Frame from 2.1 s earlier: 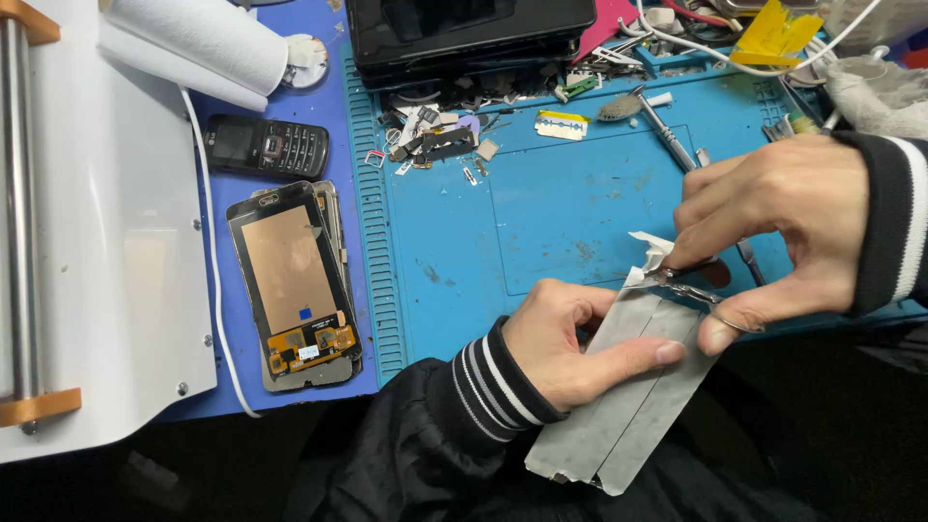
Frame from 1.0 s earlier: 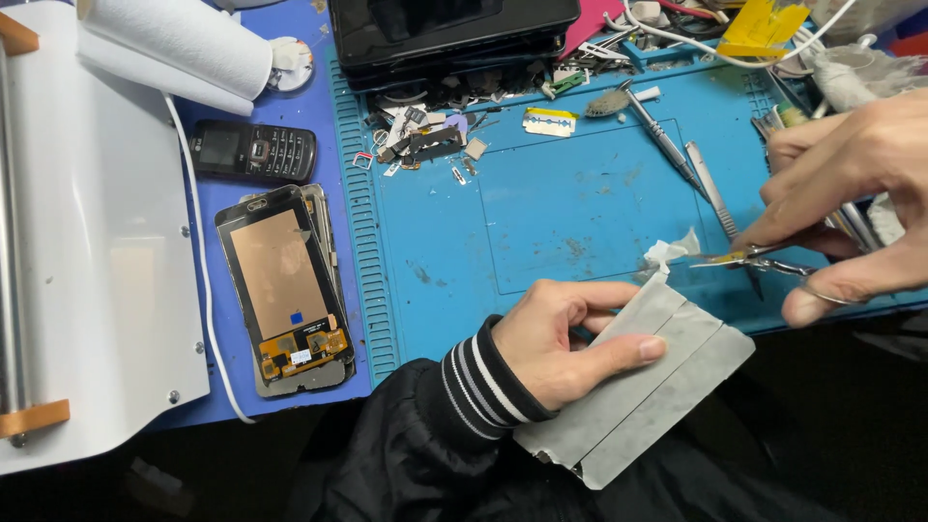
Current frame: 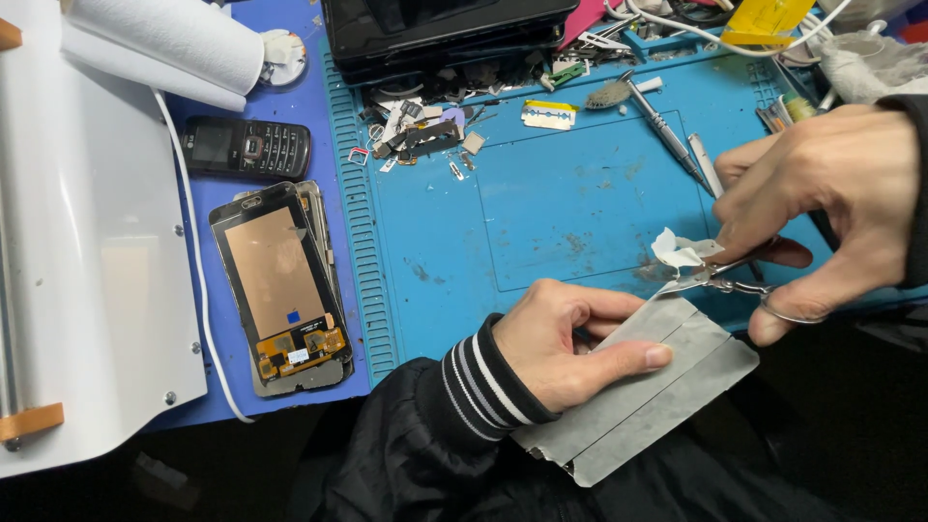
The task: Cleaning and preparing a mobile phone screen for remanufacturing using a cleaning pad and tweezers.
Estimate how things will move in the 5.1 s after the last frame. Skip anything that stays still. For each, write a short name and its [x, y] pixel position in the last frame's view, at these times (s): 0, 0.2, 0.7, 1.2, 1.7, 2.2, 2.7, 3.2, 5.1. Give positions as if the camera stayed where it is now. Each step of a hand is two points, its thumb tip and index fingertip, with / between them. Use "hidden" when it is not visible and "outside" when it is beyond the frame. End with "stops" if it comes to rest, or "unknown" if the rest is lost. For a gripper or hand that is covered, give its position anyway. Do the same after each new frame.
phone screen covered in masking tape: [641, 386] [641, 388] [627, 340] [588, 267] stops
small metal scissors: [725, 284] [726, 279] [796, 160] [697, 280] [654, 270] [751, 166] stops
crumpled scrap of masking tape: [683, 249] [691, 251] [755, 111] [682, 254] [558, 320] [512, 307] [512, 310] [522, 312] hidden
left hand: [657, 359]/[671, 330] [657, 358]/[670, 332] [627, 302]/[628, 260] [548, 337]/[439, 219] [551, 333]/[574, 309] [523, 310]/[494, 296] [529, 323]/[500, 302] [516, 334]/[510, 326] [566, 402]/[558, 403]
right hand: [771, 345]/[742, 292] [779, 339]/[786, 285] [817, 233]/[769, 151] [754, 311]/[728, 251] [695, 299]/[682, 250] [727, 236]/[746, 181] [534, 321]/[531, 300] [549, 315]/[539, 300] unknown

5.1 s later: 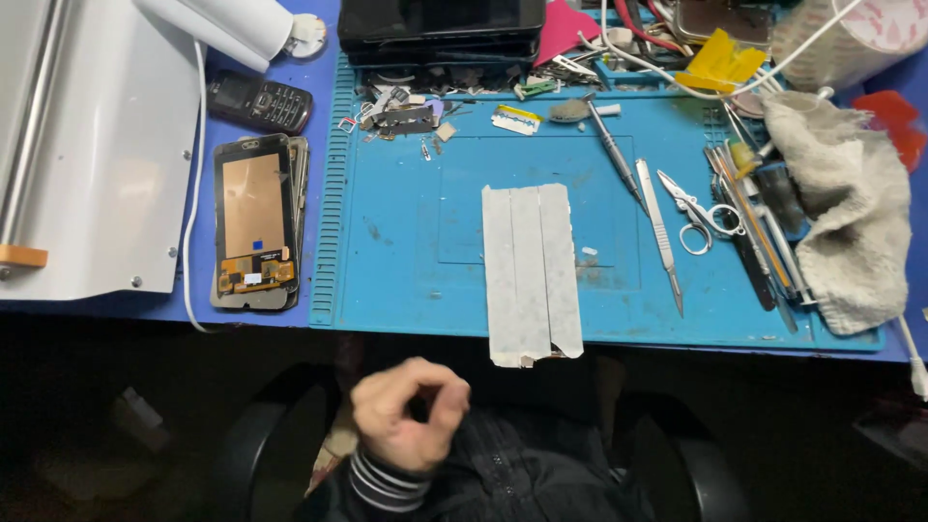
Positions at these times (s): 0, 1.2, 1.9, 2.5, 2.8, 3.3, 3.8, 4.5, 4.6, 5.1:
phone screen covered in masking tape: [532, 273] [423, 393] [473, 283] [461, 272] [461, 280] [457, 290] stops
flat-handled metal scalpel: [660, 235] [660, 235] [660, 235] [660, 235] [639, 214] [659, 164] [672, 183] [580, 188] [574, 208] [561, 219]
left hand: [463, 377]/[457, 378] [331, 363]/[323, 382] [452, 195]/[456, 199] [455, 205]/[474, 176] [453, 213]/[469, 190] [446, 221]/[462, 197] [445, 219]/[460, 198] [444, 213]/[469, 201] [448, 213]/[474, 200] [456, 217]/[485, 209]

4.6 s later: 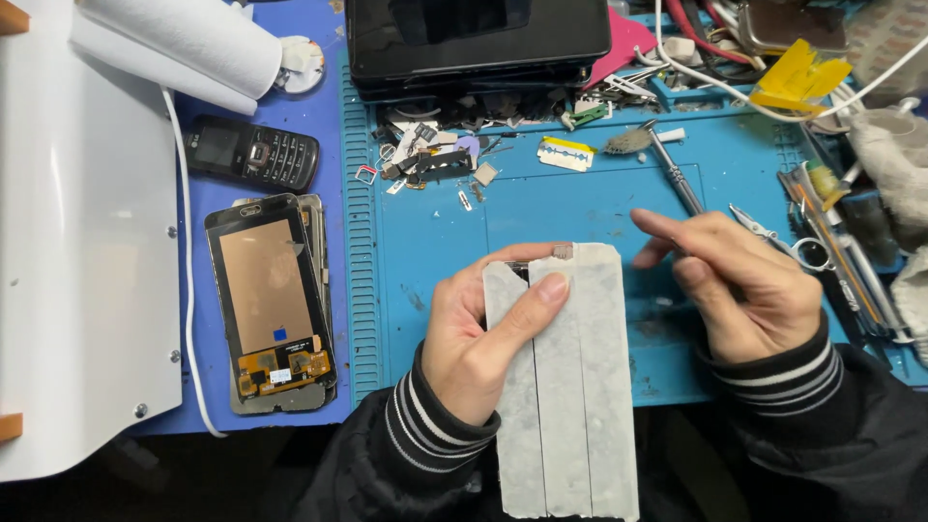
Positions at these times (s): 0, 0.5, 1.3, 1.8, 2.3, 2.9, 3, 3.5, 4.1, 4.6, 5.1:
phone screen covered in masking tape: [561, 383] [563, 381] [564, 401] [566, 405] [563, 408] [561, 404] [560, 404] [559, 402] [557, 401] [558, 404] [550, 395]
flat-handled metal scalpel: [679, 257] [656, 261] [663, 284] [670, 296] [670, 303] [675, 291] [670, 293] [665, 300] [668, 301] [663, 302] [689, 278]
left hand: [553, 290]/[571, 261] [558, 291]/[581, 269] [571, 306]/[599, 289] [571, 308]/[601, 298] [570, 314]/[601, 298] [568, 310]/[593, 293] [569, 309]/[595, 294] [567, 310]/[594, 294] [562, 311]/[588, 290] [568, 313]/[596, 292] [556, 301]/[582, 278]
right hand: [669, 267]/[651, 224] [650, 276]/[648, 231] [659, 282]/[655, 251] [660, 295]/[655, 277] [656, 304]/[654, 288] [669, 282]/[668, 263] [664, 286]/[664, 266] [658, 289]/[662, 271] [663, 296]/[664, 272] [654, 303]/[653, 281] [681, 266]/[682, 251]

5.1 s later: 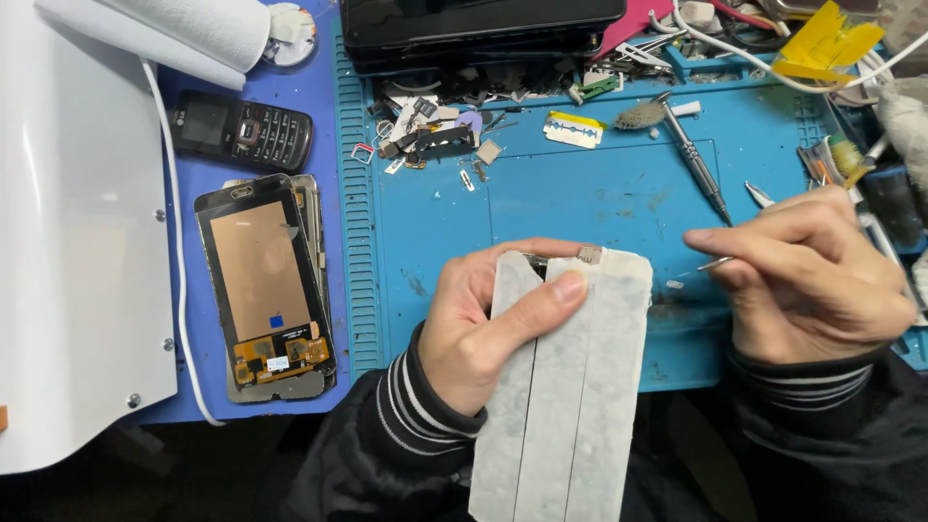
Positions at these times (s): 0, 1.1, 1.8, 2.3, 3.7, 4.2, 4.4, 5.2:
flat-handled metal scalpel: [716, 264] [672, 299] [670, 316] [668, 303] [657, 310] [712, 279] [668, 311] [673, 323]
right hand: [707, 250]/[709, 233] [671, 282]/[668, 269] [663, 320]/[652, 298] [676, 284]/[662, 277] [666, 306]/[645, 294] [706, 275]/[689, 268] [679, 289]/[660, 287] [685, 313]/[667, 310]

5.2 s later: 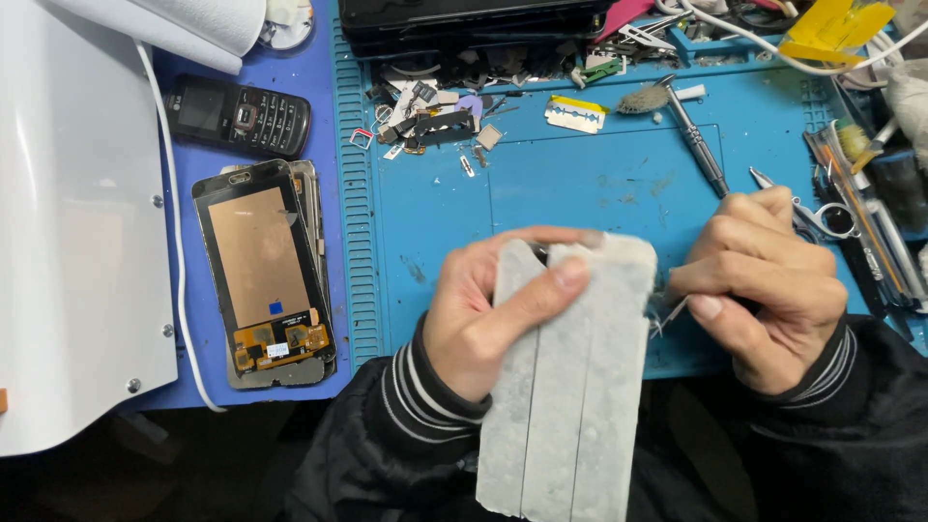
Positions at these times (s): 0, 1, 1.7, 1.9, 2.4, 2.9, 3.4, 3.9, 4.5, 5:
phone screen covered in masking tape: [564, 380] [559, 372] [561, 373] [561, 374] [558, 382] [558, 366] [562, 373] [576, 364] [556, 337] [563, 343]
flat-handled metal scalpel: [674, 312] [659, 303] [664, 303] [662, 304] [660, 318] [693, 274] [732, 275] [728, 306] [721, 298] [720, 269]
left hand: [568, 274]/[594, 247] [568, 265]/[589, 239] [571, 269]/[595, 243] [570, 269]/[597, 246] [573, 279]/[601, 255] [546, 258]/[566, 222] [568, 273]/[590, 239] [589, 279]/[606, 244] [545, 241]/[556, 207] [560, 250]/[572, 214]
right hand: [686, 302]/[668, 299] [665, 292]/[652, 288] [672, 289]/[655, 287] [673, 296]/[654, 291] [664, 315]/[641, 299] [692, 266]/[678, 261] [676, 288]/[664, 262] [654, 308]/[657, 313] [637, 278]/[648, 268] [645, 249]/[643, 226]

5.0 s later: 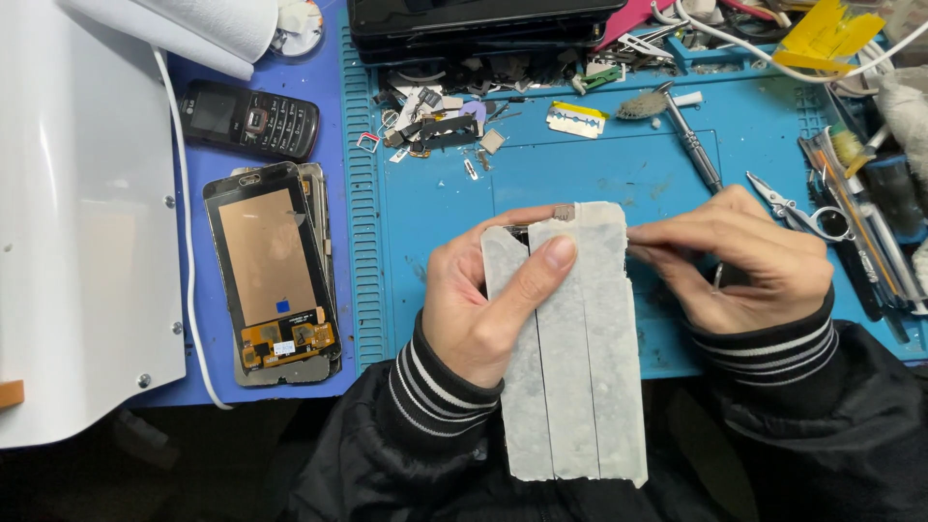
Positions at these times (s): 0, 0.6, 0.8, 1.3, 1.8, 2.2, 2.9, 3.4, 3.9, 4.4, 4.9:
phone screen covered in masking tape: [566, 345] [561, 348] [559, 347] [560, 345] [562, 342] [565, 339] [556, 341] [550, 345] [549, 345] [548, 349] [544, 358]
flat-handled metal scalpel: [718, 276] [709, 267] [750, 272] [731, 283] [727, 269] [715, 245] [735, 208] [681, 216] [653, 253] [645, 261] [645, 278]
left hand: [562, 254]/[573, 220] [551, 248]/[562, 217] [548, 247]/[557, 215] [549, 243]/[556, 214] [554, 240]/[569, 210] [557, 241]/[571, 208] [544, 238]/[558, 210] [538, 231]/[552, 206] [539, 231]/[556, 211] [540, 237]/[555, 216] [546, 246]/[574, 226]
right hand: [644, 257]/[642, 234] [637, 246]/[637, 212] [660, 229]/[672, 187] [642, 243]/[662, 230] [664, 225]/[668, 191] [676, 255]/[711, 210] [739, 211]/[680, 155] [677, 228]/[660, 189] [664, 247]/[663, 244] [655, 253]/[648, 251] [652, 274]/[637, 261]

